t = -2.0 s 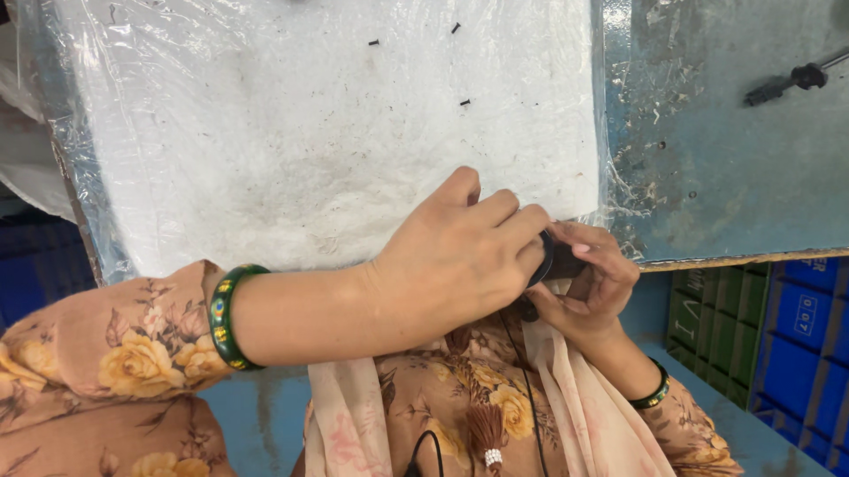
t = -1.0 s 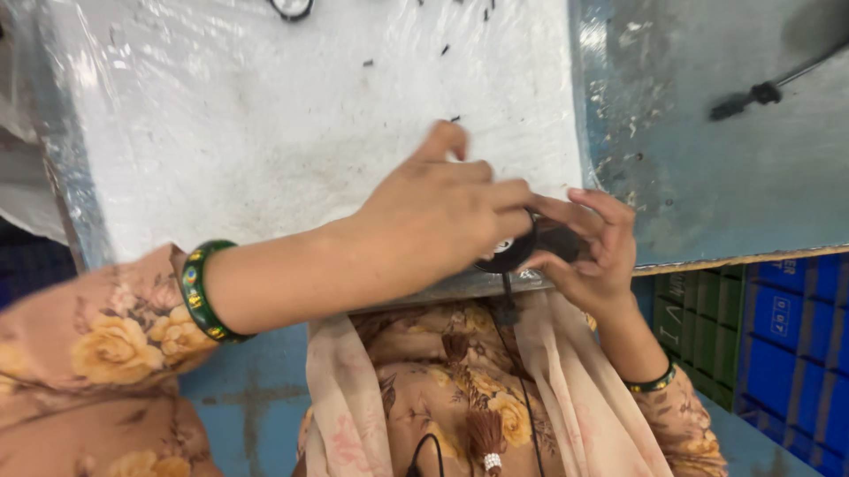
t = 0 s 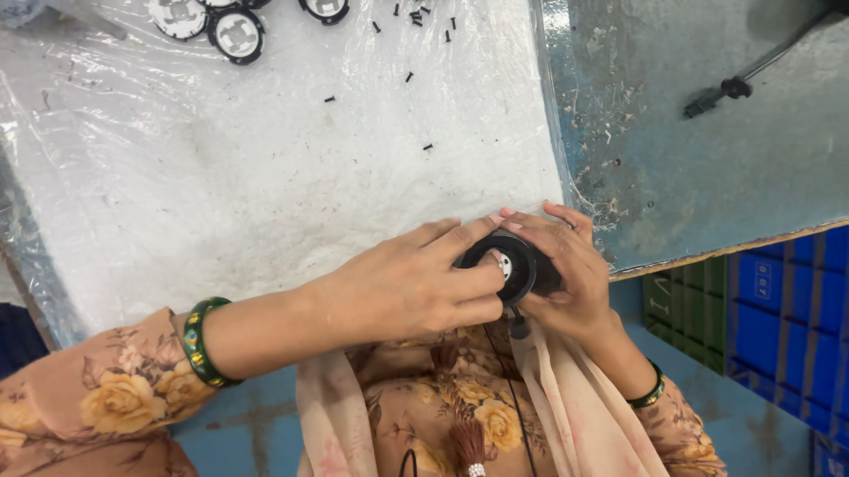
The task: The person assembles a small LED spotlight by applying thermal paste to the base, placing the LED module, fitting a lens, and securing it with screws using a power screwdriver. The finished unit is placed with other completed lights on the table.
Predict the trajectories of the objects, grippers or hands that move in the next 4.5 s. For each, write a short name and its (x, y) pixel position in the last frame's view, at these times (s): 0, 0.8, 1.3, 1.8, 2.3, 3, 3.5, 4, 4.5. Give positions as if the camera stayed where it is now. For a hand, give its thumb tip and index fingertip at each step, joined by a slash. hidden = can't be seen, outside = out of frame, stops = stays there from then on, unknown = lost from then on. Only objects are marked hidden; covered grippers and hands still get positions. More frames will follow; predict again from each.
left hand: (465, 309)/(486, 299) (468, 299)/(488, 297) (469, 289)/(488, 287) (474, 290)/(494, 285) (466, 296)/(490, 297) (465, 311)/(487, 312) stops
right hand: (503, 277)/(515, 229) (527, 307)/(531, 255) (530, 306)/(527, 246) (523, 303)/(528, 248) (518, 304)/(524, 252) (504, 295)/(534, 242) (505, 291)/(532, 237) (505, 293)/(535, 237) (504, 301)/(538, 275)

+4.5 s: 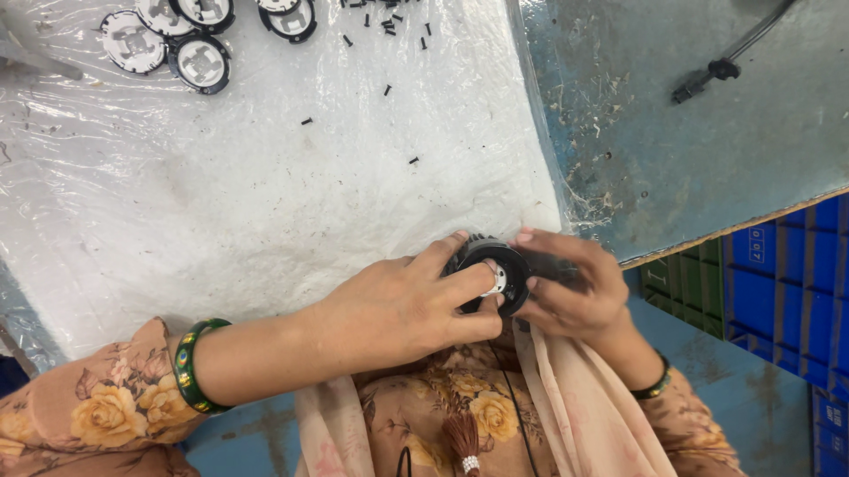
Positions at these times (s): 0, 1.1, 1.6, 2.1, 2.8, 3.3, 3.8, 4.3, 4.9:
black cylindrical LED spotlight with cable: (492, 276) (500, 266) (502, 268) (508, 260) (516, 253) (499, 232) (495, 246) (493, 254) (498, 255)
green power screwdriver: hidden hidden hidden hidden hidden hidden outside (791, 302) (812, 295)
small black screw: (423, 42) (423, 42) (427, 34) (523, 278) hidden hidden hidden hidden hidden
left hand: (454, 320)/(487, 320) (457, 304)/(503, 303) (457, 306)/(499, 300) (469, 304)/(514, 298) (480, 296)/(515, 291) (466, 263)/(499, 259) (460, 278)/(491, 274) (457, 292)/(488, 288) (463, 292)/(493, 287)
right hand: (497, 305)/(529, 278) (525, 129)/(525, 100) (446, 45)/(443, 30) (557, 277)/(544, 266) (545, 254)/(548, 227) unknown

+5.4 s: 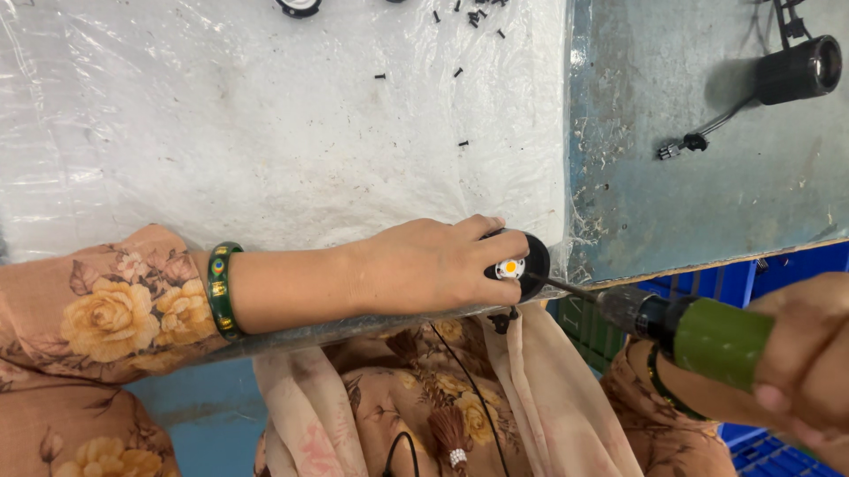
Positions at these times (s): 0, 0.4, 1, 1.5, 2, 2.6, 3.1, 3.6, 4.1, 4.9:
black cylindrical LED spotlight with cable: (517, 266) (516, 268) (517, 266) (516, 263) (509, 264) (507, 219) stops
green power screwdriver: (716, 339) (704, 343) (695, 344) (775, 362) (766, 277) (758, 198) (759, 220) (731, 219) (731, 232) (740, 225)
small black screw: (458, 72) (458, 72) (458, 72) (458, 72) (458, 72) (458, 72) (439, 51) (514, 203) (516, 203) hidden
left hand: (475, 296)/(502, 293) (472, 292)/(511, 298) (482, 294)/(520, 296) (479, 291)/(517, 291) (478, 320)/(521, 232) (481, 237)/(503, 142) (423, 55)/(424, 42) (495, 198)/(493, 193) (496, 199)/(486, 191) (497, 267)/(528, 162)
right hand: (804, 409)/(813, 418) (778, 420)/(809, 425) (787, 426)/(805, 439) (846, 408)/outside unknown

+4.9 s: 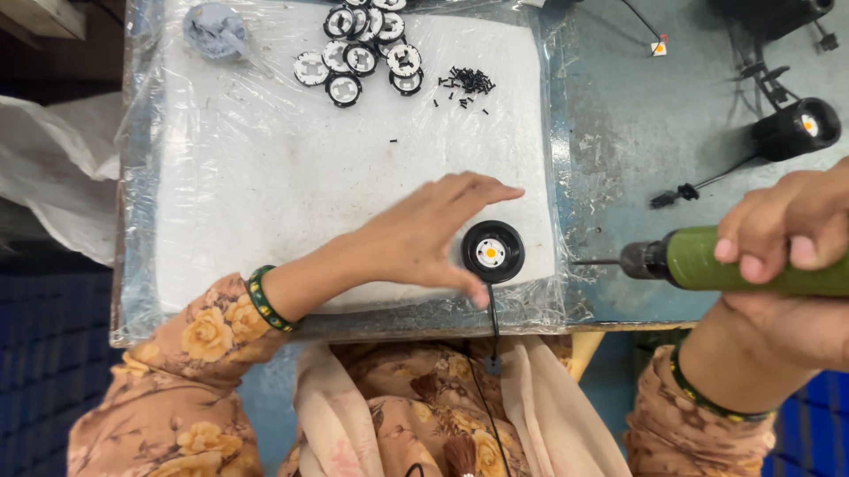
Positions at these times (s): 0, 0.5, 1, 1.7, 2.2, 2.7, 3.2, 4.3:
black cylindrical LED spotlight with cable: (492, 252) (503, 261) (504, 258) (508, 257) (501, 253) (490, 246) stops
green power screwdriver: (716, 260) (656, 216) (660, 216) (634, 208) (650, 209) (740, 244) (716, 265) (711, 276)
small black screw: (455, 184) (455, 184) (455, 184) (455, 184) (455, 184) (468, 163) (476, 243) hidden
left hand: (486, 296)/(509, 206) (508, 309)/(522, 229) (509, 306)/(523, 227) (511, 303)/(524, 226) (510, 306)/(522, 225) (451, 186)/(457, 179) (459, 243)/(455, 236) (456, 258)/(474, 193)
right hand: outside/(801, 259) outside/(794, 207) outside/(803, 214) (832, 254)/(760, 205) (798, 214)/(781, 212) outside/(846, 252) (820, 244)/(783, 260) (796, 284)/(780, 240)

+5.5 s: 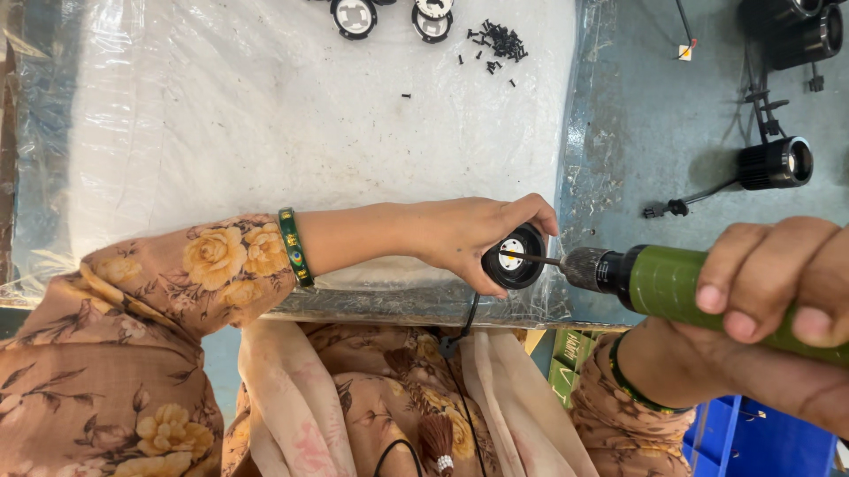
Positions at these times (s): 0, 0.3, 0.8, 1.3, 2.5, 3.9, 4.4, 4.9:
green power screwdriver: (674, 285) (670, 276) (638, 268) (631, 266) (699, 265) (675, 244) (725, 335) (711, 330)
left hand: (497, 298)/(550, 228) (498, 297)/(550, 228) (504, 295)/(549, 226) (502, 297)/(543, 228) (507, 297)/(549, 216) (521, 291)/(543, 227) (517, 301)/(552, 221) (518, 300)/(557, 222)
right hand: outside/(815, 335) outside/(807, 320) (817, 309)/(762, 315) (764, 293)/(767, 303) outside/(827, 302) (828, 272)/(802, 287) outside outside/(845, 394)

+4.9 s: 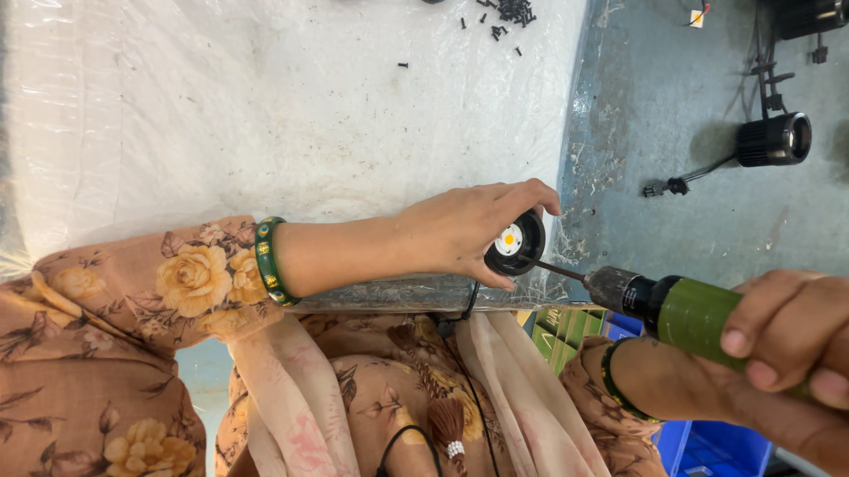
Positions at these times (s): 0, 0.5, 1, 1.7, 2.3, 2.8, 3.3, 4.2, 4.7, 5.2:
black cylindrical LED spotlight with cable: (513, 241) (516, 244) (517, 260) (504, 235) (493, 230) (487, 232) (466, 191) (468, 169) (720, 116) (764, 115)
green power screwdriver: (698, 318) (692, 316) (689, 359) outside hidden hidden hidden hidden hidden hidden
left hand: (509, 288)/(551, 209) (513, 290)/(551, 210) (513, 294)/(538, 236) (480, 280)/(542, 209) (472, 274)/(522, 206) (472, 277)/(521, 211) (454, 242)/(499, 164) (490, 191)/(488, 133) (761, 155)/(761, 71) (754, 143)/(839, 124)
right hand: outside/(821, 383) outside/(825, 368) (758, 391)/(777, 409) (816, 183)/(796, 180) (478, 291)/(505, 236) (527, 303)/(552, 300) (453, 258)/(449, 251) (466, 217)/(464, 209) (475, 225)/(475, 216) (462, 240)/(461, 232)

